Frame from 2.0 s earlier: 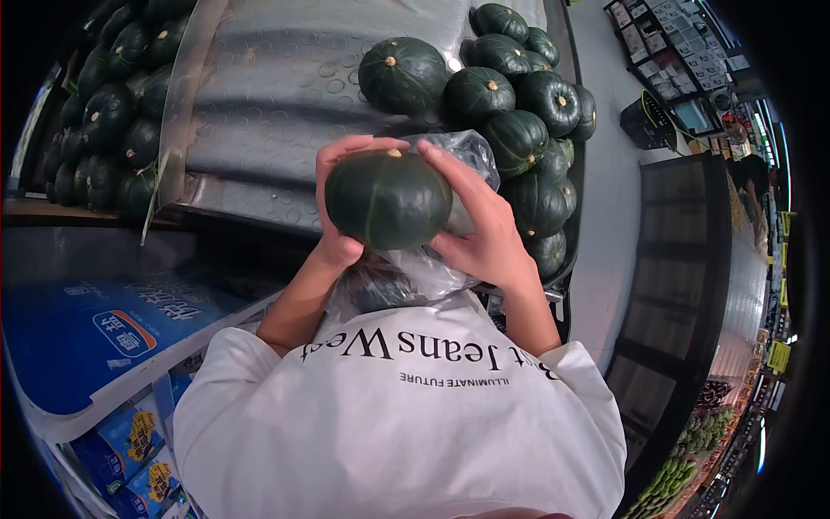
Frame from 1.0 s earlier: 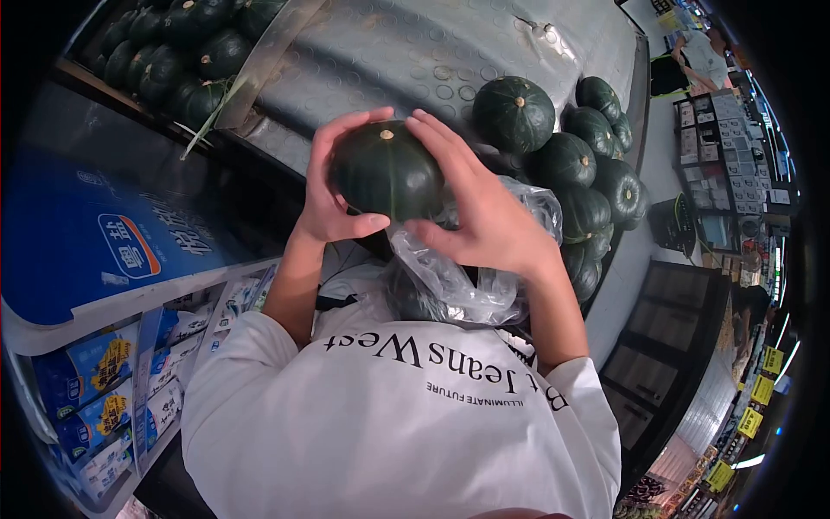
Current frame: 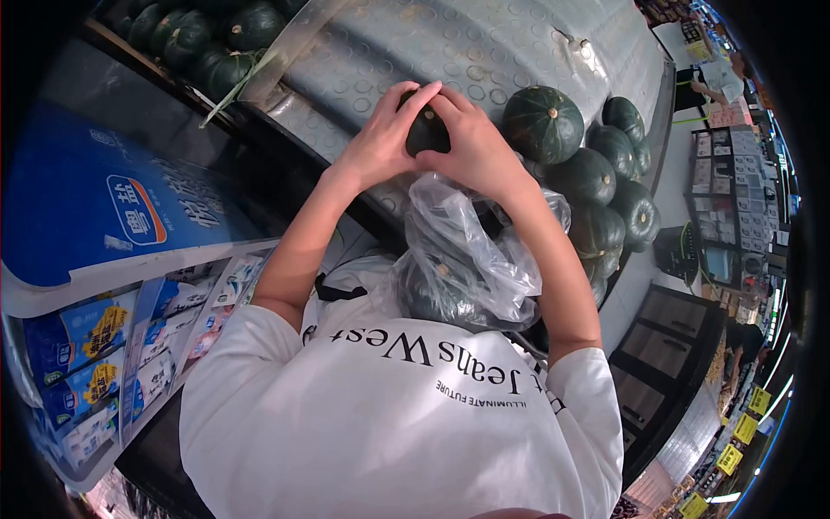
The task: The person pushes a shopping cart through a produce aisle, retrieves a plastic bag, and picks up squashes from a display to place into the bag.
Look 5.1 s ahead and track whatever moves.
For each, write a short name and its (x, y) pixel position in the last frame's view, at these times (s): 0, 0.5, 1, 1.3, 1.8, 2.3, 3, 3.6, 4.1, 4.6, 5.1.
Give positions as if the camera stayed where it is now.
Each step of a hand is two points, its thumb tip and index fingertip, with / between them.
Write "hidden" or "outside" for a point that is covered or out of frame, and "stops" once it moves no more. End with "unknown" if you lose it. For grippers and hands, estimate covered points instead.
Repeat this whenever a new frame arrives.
green squash with a tan scar: hidden (513, 273) (512, 281) (521, 287) (521, 300) (516, 301) (510, 306) (531, 307) (516, 312) (524, 312) (515, 313)
clear plastic bag: (467, 256) (508, 287) (494, 297) (498, 287) (494, 292) (484, 291) (476, 284) (491, 295) (484, 299) (484, 305) (465, 297)
left hand: (426, 161)/(437, 84) (505, 242)/(544, 205) (491, 298)/(520, 251) (504, 310)/(521, 266) (503, 320)/(548, 258) (506, 325)/(532, 256) (485, 325)/(531, 268) (528, 344)/(564, 268) (526, 337)/(544, 273) (540, 311)/(557, 266) (529, 310)/(542, 276)
right hand: (428, 153)/(427, 93) (525, 268)/(522, 242) (524, 333)/(535, 296) (533, 324)/(547, 305) (518, 336)/(551, 303) (509, 340)/(543, 294) (512, 332)/(517, 284) (544, 352)/(542, 282) (530, 355)/(536, 283) (554, 340)/(546, 282) (522, 328)/(519, 321)

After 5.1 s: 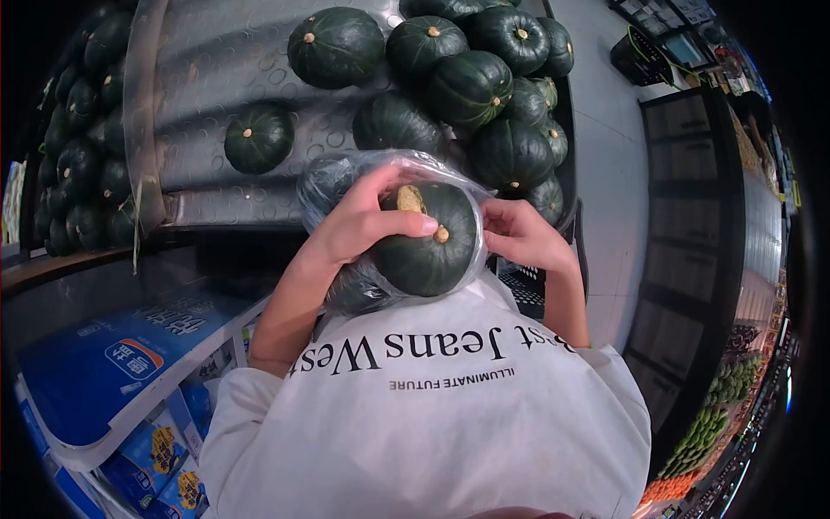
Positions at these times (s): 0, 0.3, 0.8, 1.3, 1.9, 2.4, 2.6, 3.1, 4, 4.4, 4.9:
green squash with a tan scar: (423, 237) (402, 244) (420, 210) (406, 185) (414, 190) (440, 188) (436, 193) (451, 190) (451, 176) (411, 156) (424, 160)
clear plastic bag: (376, 253) (378, 268) (388, 282) (376, 270) (377, 270) (377, 263) (380, 264) (392, 264) (401, 260) (401, 264) (396, 265)
left hand: (424, 227)/(437, 177) (377, 206)/(420, 182) (389, 188)/(400, 138) (352, 179)/(379, 122) (337, 172)/(394, 124) (394, 227)/(406, 122) (395, 214)/(409, 129) (425, 234)/(434, 159) (370, 149)/(432, 181) (314, 135)/(407, 131) (338, 139)/(418, 147)
right hand: (476, 237)/(471, 232) (462, 247)/(451, 226) (454, 254)/(478, 138) (393, 261)/(465, 133) (397, 263)/(476, 143) (460, 265)/(484, 135) (425, 273)/(504, 147) (454, 234)/(499, 145) (439, 225)/(510, 135) (412, 213)/(488, 90) (428, 208)/(487, 99)

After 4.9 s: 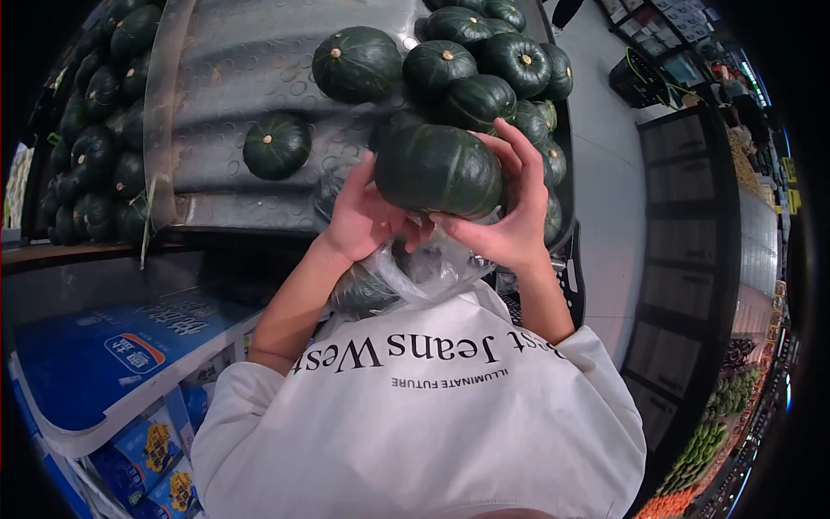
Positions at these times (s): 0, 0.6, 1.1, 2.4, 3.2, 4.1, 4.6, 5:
green squash with a tan scar: (438, 171) (440, 181) (451, 201) (302, 148) (323, 140) (319, 145) (318, 146) (307, 140)
clear plastic bag: (409, 269) (413, 271) (416, 266) (374, 252) (385, 242) stops
left hand: (360, 148)/(432, 161) (358, 153)/(433, 169) (421, 210)/(433, 142) (298, 177)/(253, 150) (320, 167)/(277, 135) (296, 141)/(281, 135) (299, 149)/(281, 151) (288, 158)/(266, 151)
right hand: (440, 215)/(496, 117) (426, 231)/(485, 122) (457, 230)/(481, 161) (318, 193)/(292, 112) (339, 177)/(310, 111) (330, 166)/(310, 115) (334, 167)/(310, 119) (336, 160)/(311, 131)

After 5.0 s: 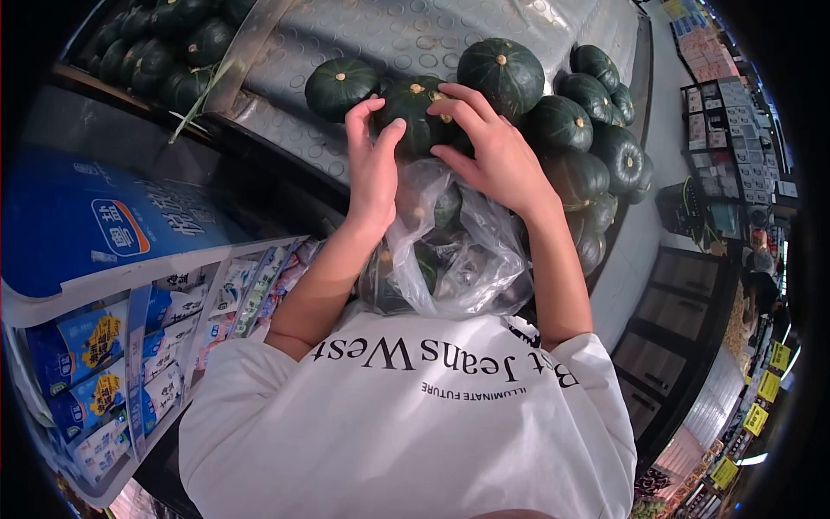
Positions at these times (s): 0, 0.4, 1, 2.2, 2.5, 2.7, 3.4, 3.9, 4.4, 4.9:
dark green striped squash: (432, 204) (432, 202) (429, 205) (440, 215) (483, 260) (518, 274) (547, 291) (545, 273) (536, 264) (540, 268)
clear plastic bag: (447, 247) (445, 247) (444, 243) (439, 267) (452, 289) (471, 305) (493, 310) (482, 319) (478, 317) (472, 317)
left hand: (399, 122)/(377, 101) (387, 121)/(377, 118) (396, 140)/(377, 116) (451, 204)/(427, 172) (481, 217)/(481, 211) (514, 228)/(517, 233) (508, 253)/(499, 252) (525, 261)/(522, 210) (532, 269)/(538, 233) (512, 232)/(532, 247)
right hand: (443, 152)/(441, 112) (437, 152)/(429, 113) (437, 152)/(433, 129) (446, 259)/(458, 215) (462, 289)/(505, 240) (485, 304)/(550, 263) (551, 338)/(562, 254) (578, 309)/(541, 244) (567, 295)/(531, 248) (514, 312)/(588, 261)

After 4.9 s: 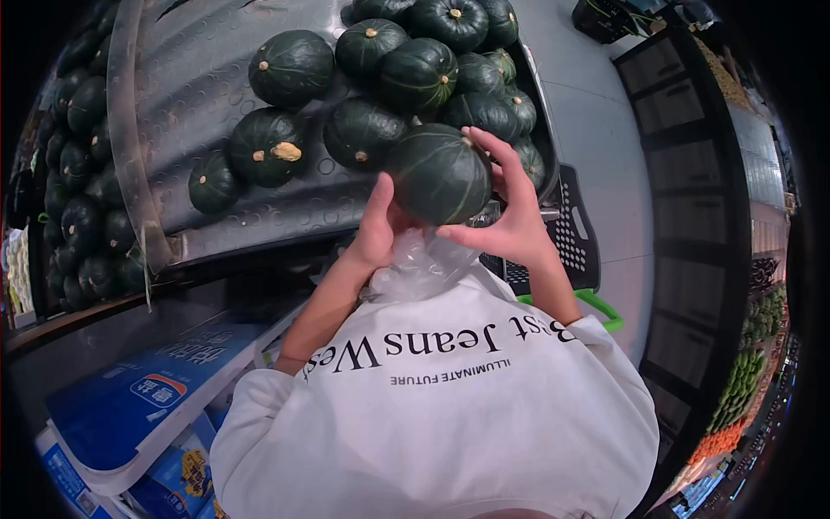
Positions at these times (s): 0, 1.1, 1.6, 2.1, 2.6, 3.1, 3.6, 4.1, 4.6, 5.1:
dark green striped squash: (438, 175) (421, 181) (433, 180) (426, 190) (454, 190) (454, 182) (433, 191) (420, 187) (417, 199) (417, 199)
clear plastic bag: (421, 263) (413, 266) (413, 261) (409, 268) (418, 266) (417, 271) (405, 277) (406, 275) (391, 264) (366, 243)
left hand: (381, 171)/(431, 161) (348, 168)/(419, 165) (365, 172)/(422, 163) (366, 150)/(431, 154) (396, 160)/(452, 180) (395, 160)/(456, 214) (442, 221)/(420, 287) (424, 189)/(441, 270) (362, 153)/(393, 218) (302, 133)/(340, 176)
right hand: (445, 232)/(471, 128) (426, 234)/(452, 134) (442, 228)/(457, 140) (419, 241)/(452, 143) (447, 238)/(477, 151) (449, 220)/(474, 144) (437, 227)/(448, 158) (431, 222)/(426, 154) (449, 217)/(452, 147) (396, 278)/(376, 269)

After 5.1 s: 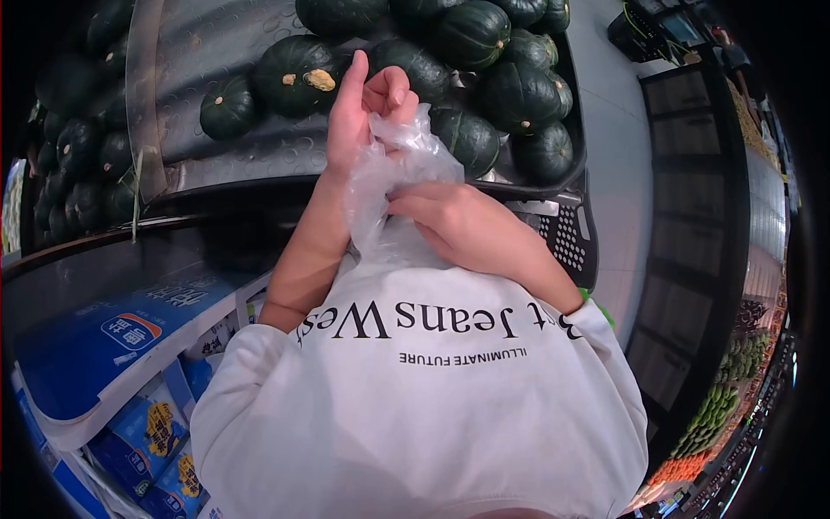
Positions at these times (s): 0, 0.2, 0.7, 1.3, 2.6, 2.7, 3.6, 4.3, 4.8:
round dark green squash: hidden hidden hidden hidden (429, 135) (401, 153) (437, 192) (422, 171) (472, 117)
clear plastic bag: (399, 182) (398, 179) (428, 202) (493, 254) (429, 114) (416, 132) (452, 165) (460, 246) (471, 226)
left hand: (354, 53)/(389, 103) (337, 50)/(383, 106) (380, 17)/(425, 99) outside/(512, 133) (472, 258)/(457, 224) (439, 229)/(425, 189) (403, 215)/(415, 143) (353, 153)/(415, 141) (453, 153)/(442, 94)
right hand: (422, 227)/(402, 214) (395, 229)/(391, 224) (383, 214)/(376, 204) (389, 231)/(374, 210) (424, 223)/(412, 203) (417, 219)/(407, 194) (462, 216)/(449, 133) (483, 235)/(458, 228) (485, 168)/(493, 95)

